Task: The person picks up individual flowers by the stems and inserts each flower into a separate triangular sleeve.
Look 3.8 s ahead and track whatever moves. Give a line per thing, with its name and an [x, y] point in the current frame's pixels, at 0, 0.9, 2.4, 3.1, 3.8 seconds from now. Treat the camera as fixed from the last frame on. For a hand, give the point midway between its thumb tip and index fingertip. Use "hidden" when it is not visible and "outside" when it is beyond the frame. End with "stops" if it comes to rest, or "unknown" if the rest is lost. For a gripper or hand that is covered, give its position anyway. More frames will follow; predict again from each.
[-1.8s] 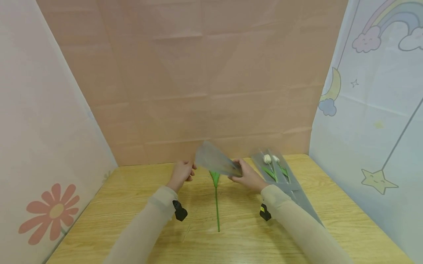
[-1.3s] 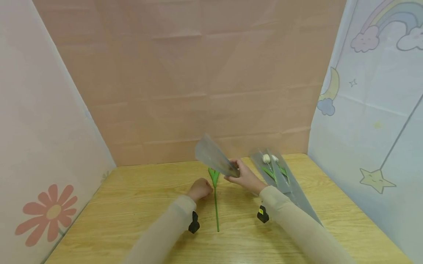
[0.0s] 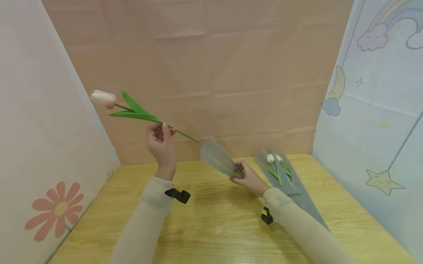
pale pink tulip with green stem: [159, 122] [197, 141] [205, 140] [211, 134] [216, 142]
translucent triangular flower sleeve: [227, 164] [227, 162] [228, 174] [225, 176] [225, 181]
left hand: [169, 124] [204, 145] [201, 137] [221, 140] [224, 151]
right hand: [235, 173] [235, 171] [229, 172] [226, 171] [222, 172]

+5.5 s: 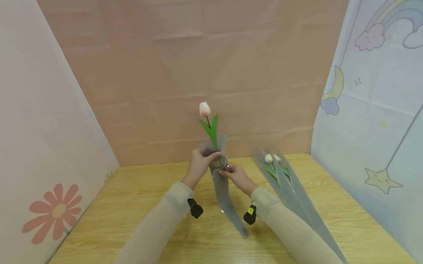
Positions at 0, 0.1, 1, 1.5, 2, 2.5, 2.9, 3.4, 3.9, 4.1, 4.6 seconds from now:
pale pink tulip with green stem: [216, 147] [216, 148] [218, 148] [220, 150] [222, 157] [222, 160] stops
translucent triangular flower sleeve: [221, 180] [221, 180] [217, 173] [218, 173] [219, 176] [216, 169] stops
left hand: [223, 153] [223, 154] [220, 143] [222, 151] [225, 157] [218, 141] [207, 137] [203, 122] [203, 127] [199, 125] [197, 124]

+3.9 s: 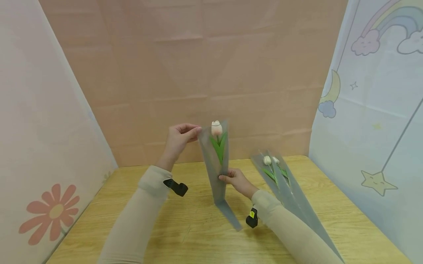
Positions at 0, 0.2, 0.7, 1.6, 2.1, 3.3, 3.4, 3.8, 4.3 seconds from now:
pale pink tulip with green stem: [221, 163] [221, 163] [220, 163] [218, 154] [219, 158] [217, 160] [218, 160] [222, 158] [227, 143]
translucent triangular flower sleeve: [217, 170] [217, 170] [216, 169] [216, 166] [218, 166] [213, 160] [214, 159] [218, 159] [225, 150]
left hand: [203, 128] [200, 127] [197, 125] [221, 154] [222, 156] [201, 121] [201, 121] [194, 123] [195, 172]
right hand: [221, 177] [221, 177] [221, 177] [221, 185] [220, 177] [218, 177] [219, 177] [223, 176] [232, 161]

